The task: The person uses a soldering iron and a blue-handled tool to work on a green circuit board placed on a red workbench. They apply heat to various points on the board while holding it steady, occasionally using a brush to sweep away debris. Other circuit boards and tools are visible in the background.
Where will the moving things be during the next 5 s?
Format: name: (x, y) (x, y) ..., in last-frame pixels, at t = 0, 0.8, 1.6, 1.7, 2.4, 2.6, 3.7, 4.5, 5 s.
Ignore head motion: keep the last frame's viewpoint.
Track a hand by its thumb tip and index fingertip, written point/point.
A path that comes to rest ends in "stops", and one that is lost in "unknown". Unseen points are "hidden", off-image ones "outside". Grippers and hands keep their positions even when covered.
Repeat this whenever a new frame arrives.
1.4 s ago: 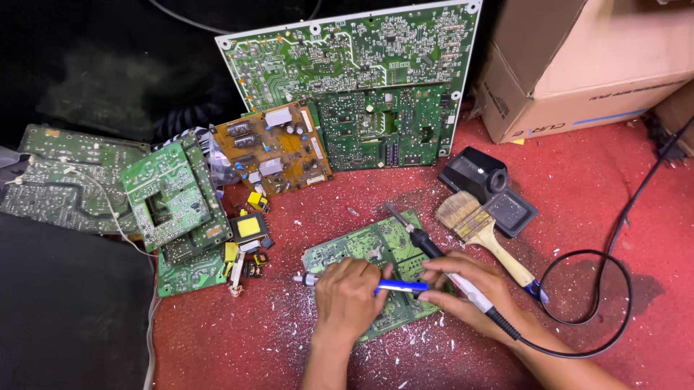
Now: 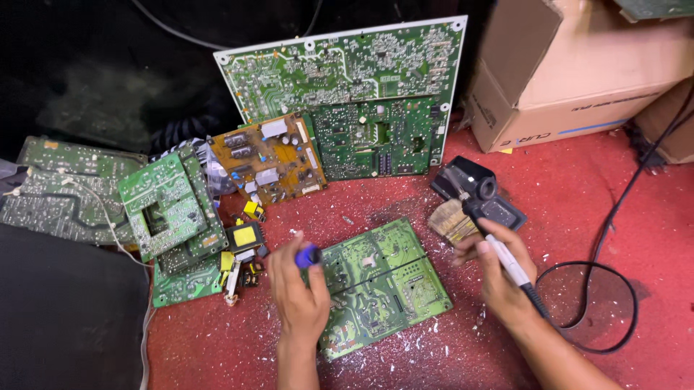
white and black soldering iron: (498, 249) (537, 207) (537, 207) (537, 207) (537, 207) (537, 207) (427, 265) (410, 276) (404, 302)
blue desoldering pump: (305, 256) (347, 249) (407, 352) (423, 353) (308, 260) (219, 267) (242, 276) (251, 278) (249, 272)
left hand: (315, 264)/(302, 241) (336, 258)/(333, 233) (407, 322)/(390, 339) (417, 327)/(404, 333) (328, 256)/(322, 258) (227, 264)/(255, 258) (219, 286)/(262, 274) (224, 284)/(273, 278) (227, 264)/(254, 248)
right hand: (483, 246)/(483, 223) (506, 204)/(492, 220) (459, 379)/(441, 355) (447, 371)/(446, 365) (474, 262)/(472, 233) (509, 225)/(527, 214) (410, 269)/(401, 263) (396, 285)/(391, 274) (387, 312)/(381, 295)

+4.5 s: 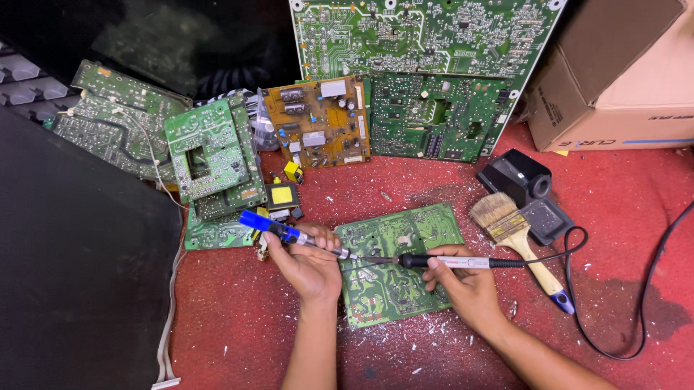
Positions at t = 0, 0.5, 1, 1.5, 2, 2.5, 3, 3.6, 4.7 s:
white and black soldering iron: (447, 261) (440, 285) (443, 295) (476, 209) (456, 216) (486, 242) (485, 252) (482, 237) (493, 240)
blue desoldering pump: (293, 235) (288, 230) (311, 224) (320, 221) (341, 234) (278, 235) (292, 240) (301, 236) (309, 237)
green circuit board with black stripe: (401, 263) (401, 263) (404, 264) (399, 245) (393, 234) stops
left hand: (266, 236)/(315, 239) (270, 218)/(294, 207) (300, 214)/(326, 217) (312, 219)/(324, 239) (334, 234)/(342, 261) (257, 229)/(306, 236) (259, 239)/(304, 241) (270, 233)/(315, 235) (278, 231)/(322, 236)
right hand: (432, 267)/(428, 256) (421, 292)/(418, 275) (427, 305)/(426, 286) (465, 203)/(459, 192) (447, 210)/(434, 202) (477, 236)/(465, 242) (472, 247)/(460, 249) (471, 231)/(460, 233) (481, 234)/(474, 242)

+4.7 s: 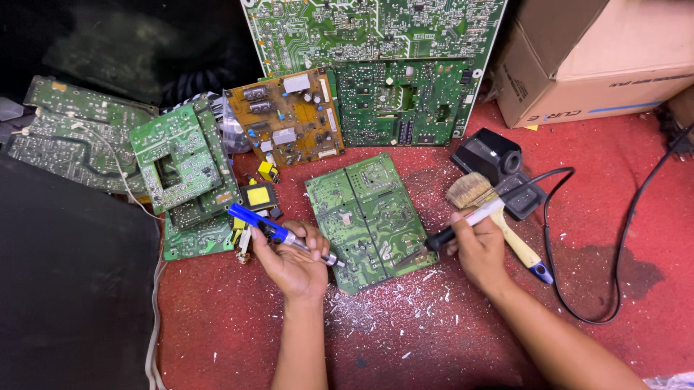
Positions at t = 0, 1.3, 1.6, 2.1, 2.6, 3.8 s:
white and black soldering iron: (468, 220) (463, 246) (470, 256) (469, 270) (489, 262) (487, 251)
blue desoldering pump: (284, 235) (300, 246) (297, 273) (297, 280) (296, 280) (262, 283)
left hand: (251, 233)/(298, 233) (268, 246)/(316, 244) (263, 281)/(311, 267) (264, 289)/(313, 277) (263, 286)/(311, 276) (229, 295)/(272, 280)
right hand: (456, 216)/(451, 224) (443, 244)/(439, 246) (448, 257)/(446, 259) (444, 267)/(443, 268) (472, 257)/(466, 259) (472, 244)/(466, 247)

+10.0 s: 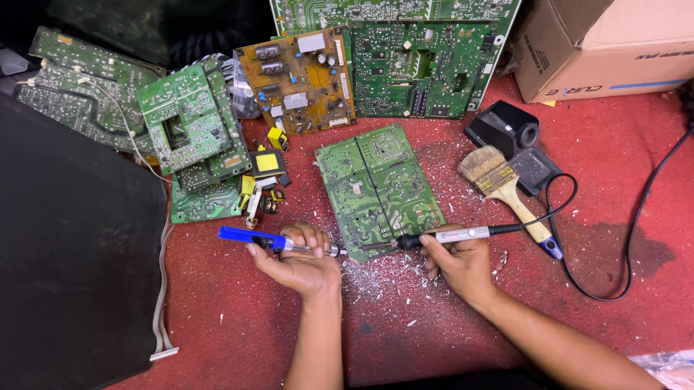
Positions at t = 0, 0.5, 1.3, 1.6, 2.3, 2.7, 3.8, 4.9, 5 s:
white and black soldering iron: (448, 236) (447, 236) (444, 249) (438, 256) (422, 220) (364, 196) (335, 338) (438, 299) (437, 298)
blue desoldering pump: (280, 242) (280, 243) (282, 244) (282, 244) (279, 243) (278, 242) (260, 243) (272, 241) (272, 241)
left hand: (249, 249)/(297, 247) (249, 250)/(297, 247) (249, 251)/(297, 249) (249, 251)/(296, 248) (248, 250)/(295, 248) (244, 249)/(293, 246) (229, 249)/(274, 245) (240, 248)/(286, 244) (241, 247)/(286, 244)
right hand: (422, 240)/(423, 238) (421, 240)/(423, 238) (413, 257)/(414, 245) (412, 261)/(407, 245) (399, 241)/(391, 231) (356, 220)/(355, 215) (347, 322)/(341, 316) (421, 303)/(406, 280) (420, 302)/(407, 279)

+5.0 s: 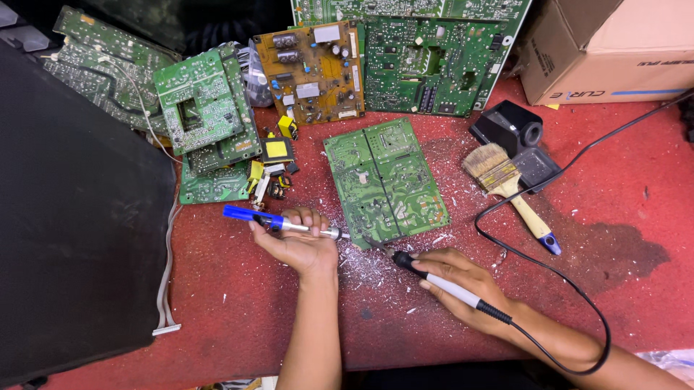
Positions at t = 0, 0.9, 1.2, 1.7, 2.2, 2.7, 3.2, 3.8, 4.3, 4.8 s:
white and black soldering iron: (442, 284) (432, 287) (438, 279) (452, 250) (453, 247) (449, 225) (443, 205) (439, 205) (429, 202) (418, 203)
blue desoldering pump: (282, 223) (290, 224) (299, 224) (307, 224) stops
left hand: (252, 227)/(296, 227) (262, 227)/(307, 227) (280, 227)/(319, 231) (289, 226)/(328, 229) (289, 227)/(330, 231) (282, 227)/(325, 232) stops
right hand: (425, 288)/(413, 265) (412, 290)/(405, 261) (414, 283)/(410, 258) (429, 253)/(424, 239) (433, 250)/(427, 236) (425, 235)/(420, 226) (418, 217)/(413, 208) (413, 216)/(411, 208) (404, 213)/(406, 211) (398, 214)/(397, 210)

